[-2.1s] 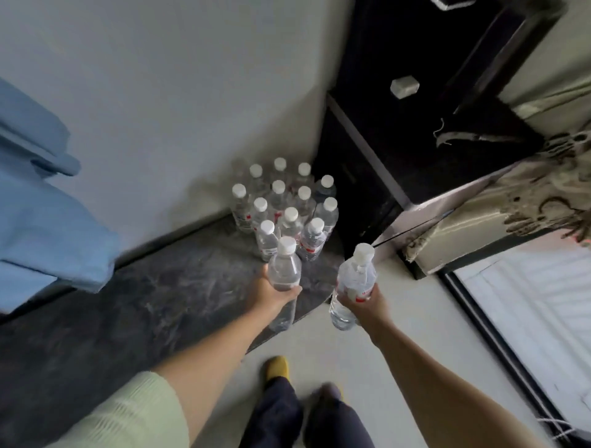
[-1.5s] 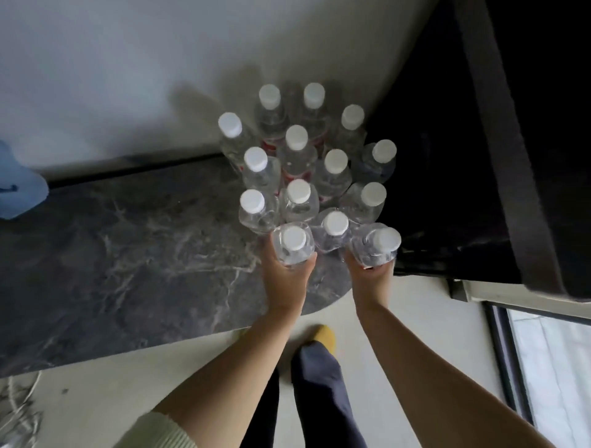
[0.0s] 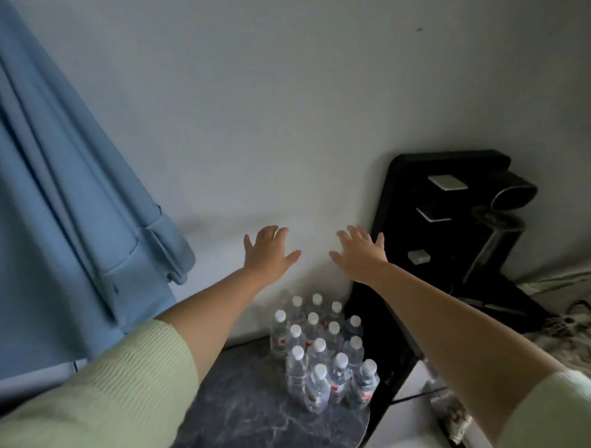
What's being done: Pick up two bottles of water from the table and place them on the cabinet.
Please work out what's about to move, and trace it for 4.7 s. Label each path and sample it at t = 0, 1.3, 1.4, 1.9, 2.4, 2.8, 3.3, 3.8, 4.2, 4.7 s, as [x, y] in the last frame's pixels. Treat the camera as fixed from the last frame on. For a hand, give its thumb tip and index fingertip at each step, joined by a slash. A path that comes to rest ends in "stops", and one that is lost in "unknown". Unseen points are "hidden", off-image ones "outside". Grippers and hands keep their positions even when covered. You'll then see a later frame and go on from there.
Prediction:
right hand: [331, 249]/[339, 230] outside outside unknown

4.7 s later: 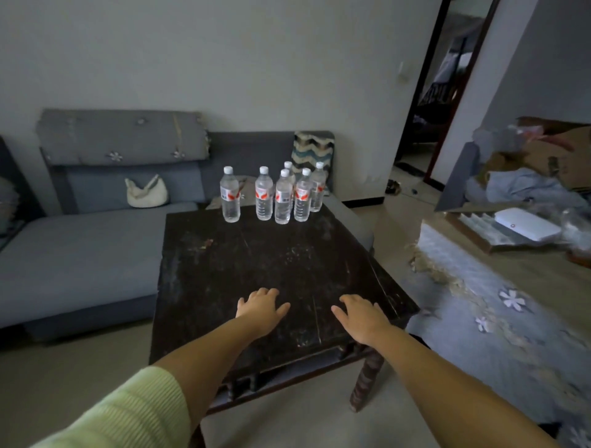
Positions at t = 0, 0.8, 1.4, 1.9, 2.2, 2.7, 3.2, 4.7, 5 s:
clear water bottle with red label: [283, 198] [283, 198] [282, 196] [290, 205] [298, 215] [302, 241] [397, 270] hidden hidden
clear water bottle with red label: [302, 196] [302, 196] [302, 194] [309, 204] [318, 213] [342, 243] [451, 297] hidden hidden
left hand: [288, 301]/[276, 290] [289, 226]/[278, 215] [293, 202]/[277, 197] [300, 213]/[287, 205] [306, 225]/[297, 215] [311, 242]/[309, 243] [407, 277]/[405, 277] unknown
right hand: [333, 305]/[340, 298] [313, 227]/[318, 226] [294, 202]/[304, 196] [301, 211]/[311, 205] [308, 221]/[319, 215] [331, 246]/[338, 246] [434, 295]/[445, 296] unknown

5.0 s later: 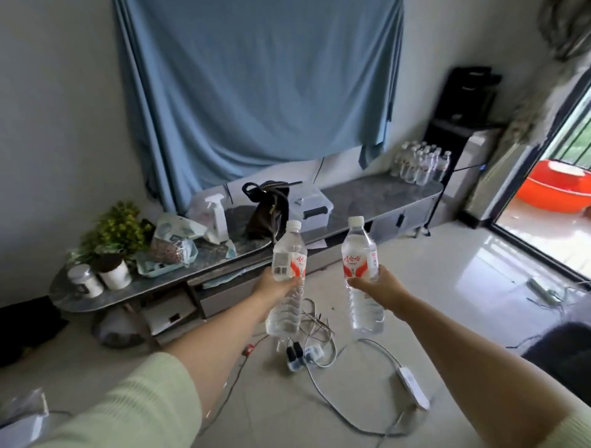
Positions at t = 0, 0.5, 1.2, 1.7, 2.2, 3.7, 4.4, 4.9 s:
clear water bottle with red label: [287, 280] [352, 266] [370, 207] [397, 185] [406, 176] [396, 176] [387, 174] [389, 175]
clear water bottle with red label: [362, 275] [418, 251] [429, 200] [446, 172] [449, 159] [419, 164] [404, 164] [407, 164]
left hand: [303, 280]/[290, 275] [374, 259]/[362, 255] [384, 198]/[378, 199] [411, 174]/[405, 175] [419, 163]/[413, 166] [407, 166]/[400, 165] [397, 166]/[390, 165] [397, 167]/[387, 164]
right hand: [346, 282]/[355, 274] [402, 255]/[407, 253] [416, 204]/[421, 205] [436, 176]/[439, 175] [441, 162]/[443, 162] [413, 168]/[418, 171] [400, 167]/[408, 168] [403, 168]/[411, 170]

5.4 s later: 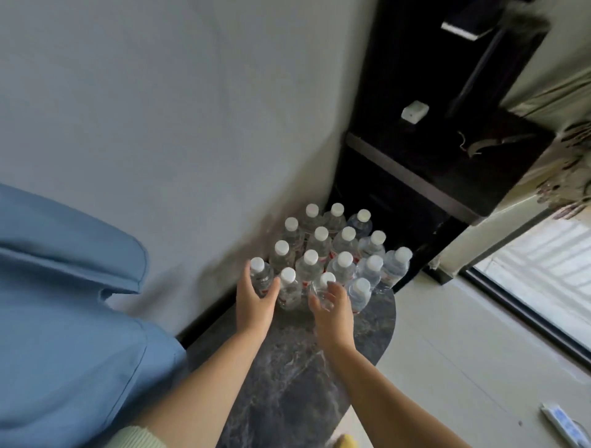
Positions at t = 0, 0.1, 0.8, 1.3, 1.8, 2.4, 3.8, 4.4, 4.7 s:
left hand: [277, 278]/[249, 259] [285, 265]/[256, 243] [477, 166]/[436, 119] [430, 94]/[395, 56] [296, 92]/[256, 65] outside unknown
right hand: [310, 293]/[327, 280] [325, 275]/[338, 263] [515, 201]/[508, 169] [473, 119]/[467, 95] [337, 85]/[325, 63] [186, 440]/[115, 407] unknown

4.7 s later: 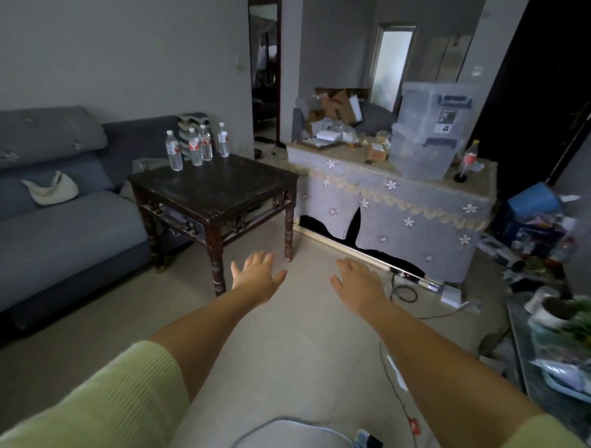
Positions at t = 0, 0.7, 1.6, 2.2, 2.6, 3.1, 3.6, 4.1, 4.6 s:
clear water bottle with red label: [174, 151] [174, 151] [174, 151] [174, 151] [174, 151] [174, 151] [172, 154] [188, 156] [222, 160]
clear water bottle with red label: [195, 148] [195, 148] [195, 148] [195, 148] [195, 148] [195, 148] [194, 150] [201, 152] [241, 157]
left hand: [285, 268]/[274, 251] [272, 202]/[263, 193] [271, 160]/[264, 157] [258, 150]/[250, 148] [239, 155]/[229, 155] [195, 154]/[180, 152] [182, 156]/[167, 156] [196, 158]/[185, 157] [228, 161]/[219, 163]
right hand: [332, 276]/[337, 261] [303, 209]/[306, 204] [296, 162]/[297, 159] [279, 148]/[278, 147] [254, 152]/[251, 151] [210, 153]/[210, 149] [190, 154]/[195, 149] [198, 156]/[202, 150] [237, 159]/[240, 157]

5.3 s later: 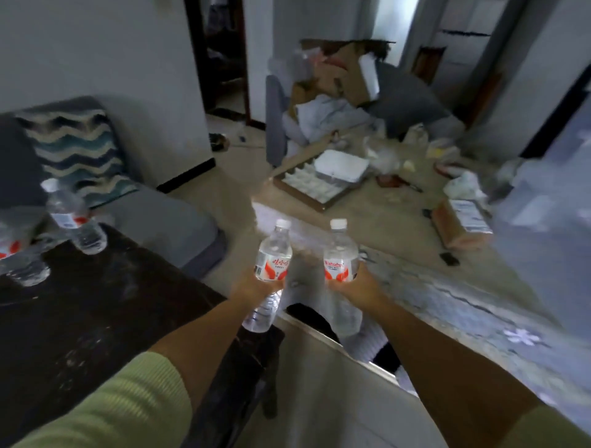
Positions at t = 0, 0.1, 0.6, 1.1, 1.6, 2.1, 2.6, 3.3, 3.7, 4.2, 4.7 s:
clear water bottle with red label: [269, 275] [301, 275] [441, 308] outside hidden hidden hidden hidden hidden hidden hidden
clear water bottle with red label: [342, 276] [376, 284] [556, 421] outside hidden hidden hidden hidden hidden hidden hidden
left hand: [285, 284]/[275, 278] [316, 284]/[306, 276] [457, 332]/[444, 318] outside unknown
right hand: [326, 284]/[336, 271] [357, 289]/[370, 276] [522, 401]/[560, 410] outside unknown

